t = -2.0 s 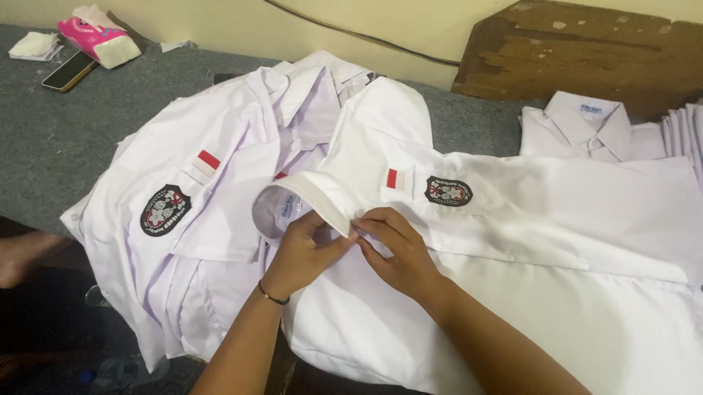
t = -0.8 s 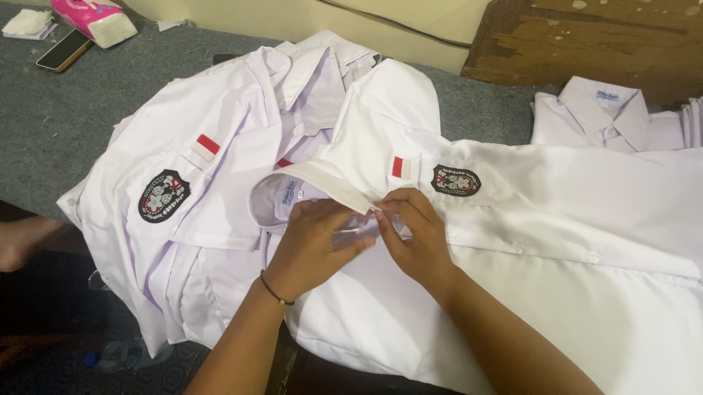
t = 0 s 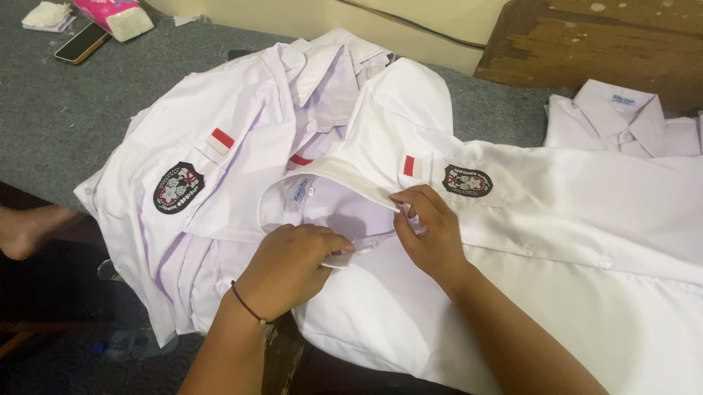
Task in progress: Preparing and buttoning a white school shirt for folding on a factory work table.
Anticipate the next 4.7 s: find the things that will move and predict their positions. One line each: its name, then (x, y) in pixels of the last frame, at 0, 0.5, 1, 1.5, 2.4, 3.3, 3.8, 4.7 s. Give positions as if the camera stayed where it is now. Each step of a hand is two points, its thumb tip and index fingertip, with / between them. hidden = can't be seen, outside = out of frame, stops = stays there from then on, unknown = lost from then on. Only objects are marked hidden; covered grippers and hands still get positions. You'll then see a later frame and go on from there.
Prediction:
left hand: (325, 265)/(343, 252) (344, 237)/(345, 220) (358, 228)/(355, 214) (361, 225)/(359, 210) (363, 219)/(350, 209) (366, 214)/(349, 211) (362, 216)/(352, 207) (385, 249)/(405, 191)
right hand: (399, 210)/(394, 199) (382, 222)/(381, 218) (379, 218)/(376, 217) (379, 217)/(376, 216) (376, 213)/(374, 215) (371, 222)/(371, 218) (370, 221)/(371, 215) (396, 230)/(383, 231)

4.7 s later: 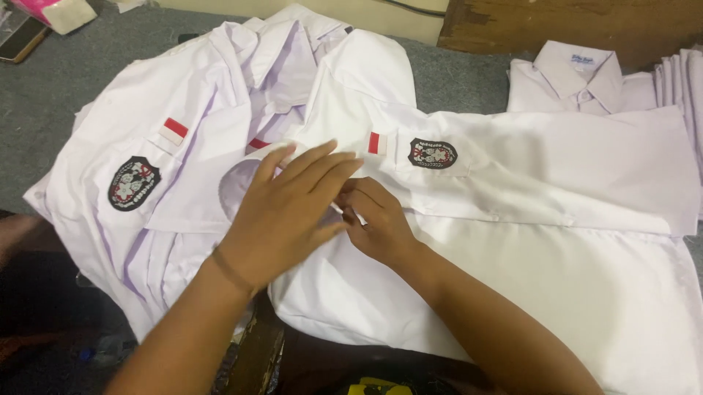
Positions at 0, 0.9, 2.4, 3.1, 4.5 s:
left hand: (344, 224)/(356, 163) (321, 198)/(325, 205) (315, 192)/(323, 197) (293, 191)/(302, 199) (373, 192)/(370, 187)
right hand: (357, 205)/(343, 207) (349, 195)/(348, 193) (338, 201)/(338, 194) (337, 205)/(339, 191) (386, 203)/(381, 197)

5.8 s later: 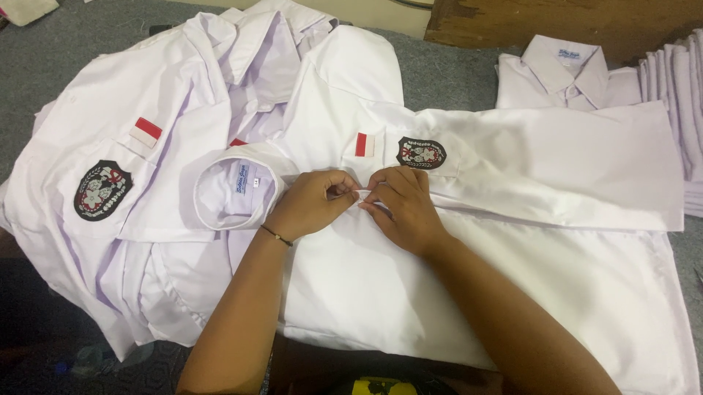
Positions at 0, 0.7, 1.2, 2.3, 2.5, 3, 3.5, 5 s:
left hand: (356, 196)/(358, 197) (358, 202)/(358, 198) (361, 198)/(362, 201) (390, 213)/(388, 198) (418, 204)/(418, 197) (426, 201)/(422, 199) (426, 193)/(422, 199) (423, 203)/(422, 195)
right hand: (368, 205)/(370, 203) (367, 203)/(368, 194) (371, 198)/(373, 198) (442, 202)/(447, 196) (445, 204)/(449, 201) (430, 214)/(433, 206) (427, 207)/(430, 201) (429, 207)/(433, 193)

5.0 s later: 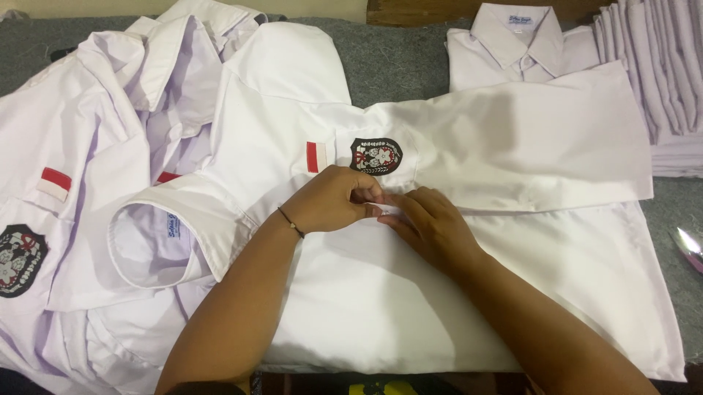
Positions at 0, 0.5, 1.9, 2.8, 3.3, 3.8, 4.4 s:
white school shirt with badge and flag patch: (402, 211) (408, 216) (409, 222) (417, 217) (421, 209) stops
left hand: (380, 214)/(378, 206) (379, 212)/(383, 212) (330, 234)/(344, 215) (453, 218)/(456, 203) (458, 203)/(453, 201) (463, 198)/(451, 201) (455, 202)/(456, 201)
right hand: (387, 218)/(389, 203) (389, 216)/(394, 214) (477, 221)/(477, 218) (498, 207)/(503, 203) (464, 225)/(468, 214) (463, 218)/(464, 208) (468, 215)/(471, 208)

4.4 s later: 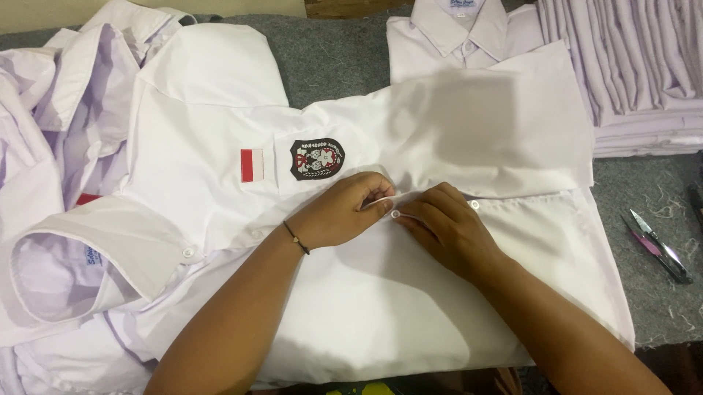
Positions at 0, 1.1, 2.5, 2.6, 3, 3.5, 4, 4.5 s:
white school shirt with badge and flag patch: (354, 213) (354, 215) (356, 218) (357, 218) (364, 220) (369, 221) stops
left hand: (386, 204)/(389, 203) (388, 212)/(394, 214) (388, 233)/(382, 222) (394, 238)/(382, 223) (432, 210)/(419, 205) (485, 200)/(480, 196) (489, 194)/(488, 195) (496, 208)/(498, 202)
right hand: (398, 217)/(401, 210) (403, 214)/(405, 210) (453, 216)/(463, 200) (476, 214)/(480, 205) (489, 220)/(490, 206) (493, 219)/(493, 210) stops

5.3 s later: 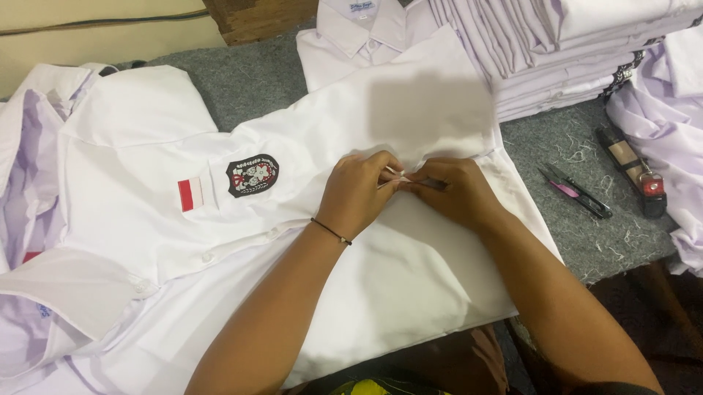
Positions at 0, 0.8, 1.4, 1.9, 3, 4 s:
left hand: (398, 182)/(398, 170) (396, 182)/(403, 182) (393, 178)/(401, 185) (399, 195)/(396, 192) stops
right hand: (410, 187)/(412, 180) (410, 184)/(406, 173) (411, 184)/(410, 183) (466, 138)/(462, 138) (516, 109)/(511, 112) (500, 120)/(500, 138)

